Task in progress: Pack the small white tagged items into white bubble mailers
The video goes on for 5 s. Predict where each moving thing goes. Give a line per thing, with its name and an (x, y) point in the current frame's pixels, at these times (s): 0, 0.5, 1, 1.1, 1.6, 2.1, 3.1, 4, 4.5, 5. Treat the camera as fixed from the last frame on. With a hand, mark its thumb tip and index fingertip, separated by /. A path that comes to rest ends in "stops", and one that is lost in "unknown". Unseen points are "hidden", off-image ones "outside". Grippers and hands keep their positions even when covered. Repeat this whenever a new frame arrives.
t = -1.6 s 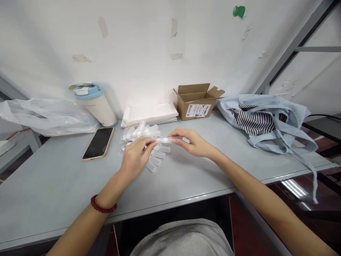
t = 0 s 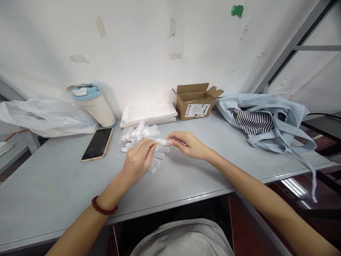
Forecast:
white bubble mailer: (149, 112) (149, 112) (149, 112) (149, 112) (149, 112) (149, 112) (149, 112) (139, 110) (157, 125) (183, 135)
left hand: (154, 147)/(158, 146) (158, 143)/(158, 149) (156, 146)/(158, 151) (157, 146)/(158, 151) (155, 141)/(155, 148) (153, 142)/(154, 150) (135, 134)/(135, 131) (129, 126)/(134, 130) (131, 132)/(132, 131) (160, 144)/(160, 141)
right hand: (170, 141)/(165, 142) (170, 141)/(165, 142) (169, 144)/(165, 145) (168, 143)/(164, 145) (168, 142)/(163, 143) (164, 144)/(160, 144) (166, 117)/(163, 114) (168, 114)/(164, 115) (168, 143)/(165, 128) (168, 149)/(162, 124)

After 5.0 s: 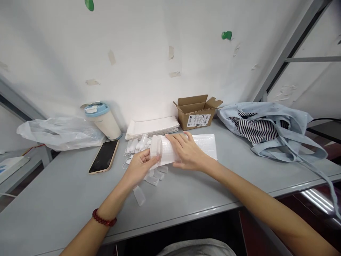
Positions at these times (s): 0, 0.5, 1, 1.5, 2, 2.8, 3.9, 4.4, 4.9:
white bubble mailer: (184, 149) (191, 148) (190, 153) (188, 156) (187, 152) (185, 157) (194, 160) (193, 161) (197, 165)
small white tag with loop: hidden (146, 171) (146, 147) (156, 153) hidden hidden hidden hidden hidden
small white tag with loop: (140, 196) (140, 196) (140, 196) (140, 196) (139, 195) (143, 150) hidden hidden hidden
left hand: (163, 156)/(163, 153) (146, 174)/(151, 169) (145, 150)/(144, 143) (158, 155)/(159, 155) (135, 198)/(139, 189) (144, 150)/(144, 142) (163, 163)/(164, 158) (162, 162)/(164, 158) (165, 166)/(170, 172)
right hand: (171, 160)/(164, 137) (186, 155)/(174, 141) (179, 160)/(170, 143) (176, 162)/(168, 146) (177, 156)/(171, 144) (175, 163)/(167, 149) (174, 170)/(165, 150) (171, 168)/(166, 147) (178, 148)/(178, 153)

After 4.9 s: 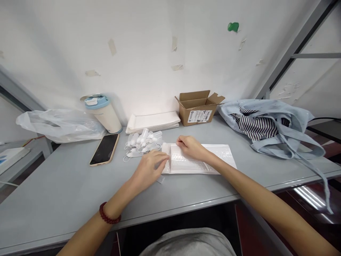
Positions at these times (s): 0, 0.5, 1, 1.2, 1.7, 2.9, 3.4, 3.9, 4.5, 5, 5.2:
white bubble mailer: (198, 159) (194, 159) (197, 153) (199, 152) (198, 155) (197, 153) (196, 154) stops
left hand: (165, 160)/(170, 165) (178, 176)/(173, 181) (164, 170)/(163, 170) (158, 182)/(163, 178) (151, 150)/(148, 143) (168, 162)/(173, 155) (168, 157)/(170, 161) (175, 171)/(176, 167) (169, 167)/(172, 172) (170, 171)/(171, 175) (167, 166)/(171, 170)
right hand: (178, 143)/(178, 148) (174, 144)/(174, 149) (182, 136)/(183, 140) (185, 133)/(186, 138) (182, 136)/(184, 142) (181, 135)/(181, 139) (180, 135)/(180, 140) (179, 138)/(180, 143) (176, 142)/(178, 146) stops

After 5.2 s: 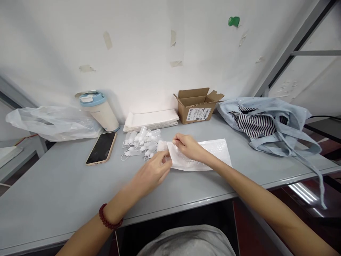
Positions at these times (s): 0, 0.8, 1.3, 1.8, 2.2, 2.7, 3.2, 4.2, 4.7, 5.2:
white bubble mailer: (195, 154) (195, 156) (194, 152) (190, 149) (188, 146) (191, 144) (205, 126) (197, 129) (200, 127) (200, 127)
white bubble mailer: (151, 119) (151, 119) (151, 119) (151, 119) (151, 119) (151, 119) (151, 119) (153, 117) (162, 118) (170, 126)
left hand: (166, 165)/(170, 169) (169, 168)/(173, 169) (173, 169)/(177, 176) (162, 156)/(168, 157) (153, 147)/(152, 145) (159, 155)/(166, 155) (181, 134)/(177, 140) (156, 120)/(157, 119) (173, 130)/(175, 134) (146, 128)/(146, 133)
right hand: (175, 141)/(177, 145) (176, 138)/(177, 143) (176, 145)/(175, 148) (168, 157)/(169, 147) (172, 150)/(167, 146) (167, 151)/(166, 146) (188, 122)/(190, 112) (188, 139)/(189, 128) (184, 132)/(181, 118) (191, 129)/(184, 118)

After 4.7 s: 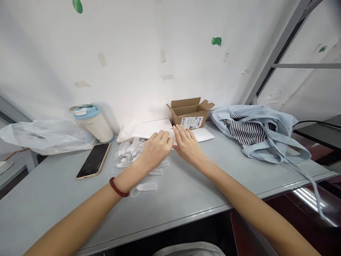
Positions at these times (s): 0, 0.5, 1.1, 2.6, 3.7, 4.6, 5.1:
white bubble mailer: (152, 130) (159, 137) (171, 152) (179, 146) (177, 153) (178, 147) (176, 151)
small white tag with loop: hidden hidden hidden (132, 144) (154, 156) hidden hidden
left hand: (164, 140)/(167, 144) (137, 140)/(138, 144) (152, 156)/(150, 162) (133, 143)/(131, 140) (156, 157)/(161, 156) (150, 152)/(150, 150) (151, 155)/(158, 156)
right hand: (176, 141)/(173, 128) (183, 139)/(176, 127) (171, 156)/(165, 140) (179, 149)/(173, 141) (176, 156)/(168, 149) (178, 148)/(172, 140) (175, 151)/(169, 144)

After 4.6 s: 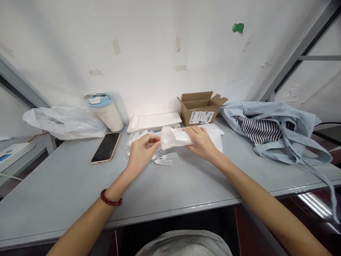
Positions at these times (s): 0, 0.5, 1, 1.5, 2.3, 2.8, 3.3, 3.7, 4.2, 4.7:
white bubble mailer: (191, 139) (189, 142) (196, 135) (198, 135) (187, 144) (187, 144) (187, 148) (191, 147) (197, 127) (200, 129)
small white tag with loop: hidden hidden hidden (151, 135) (161, 144) hidden hidden hidden hidden hidden
left hand: (162, 142)/(161, 141) (163, 146)/(170, 147) (159, 149)/(161, 149) (148, 134)/(149, 137) (163, 143)/(166, 145) (161, 141)/(160, 133) (158, 138)/(158, 147) (165, 150)/(173, 145) (173, 129)/(169, 138) (185, 129)/(181, 130)
right hand: (187, 141)/(182, 133) (185, 144)/(179, 137) (191, 136)/(188, 130) (193, 137)/(189, 130) (183, 147)/(176, 138) (182, 149)/(176, 139) (180, 147)/(169, 140) (182, 145)/(175, 147) (182, 138)/(181, 125) (199, 133)/(195, 133)

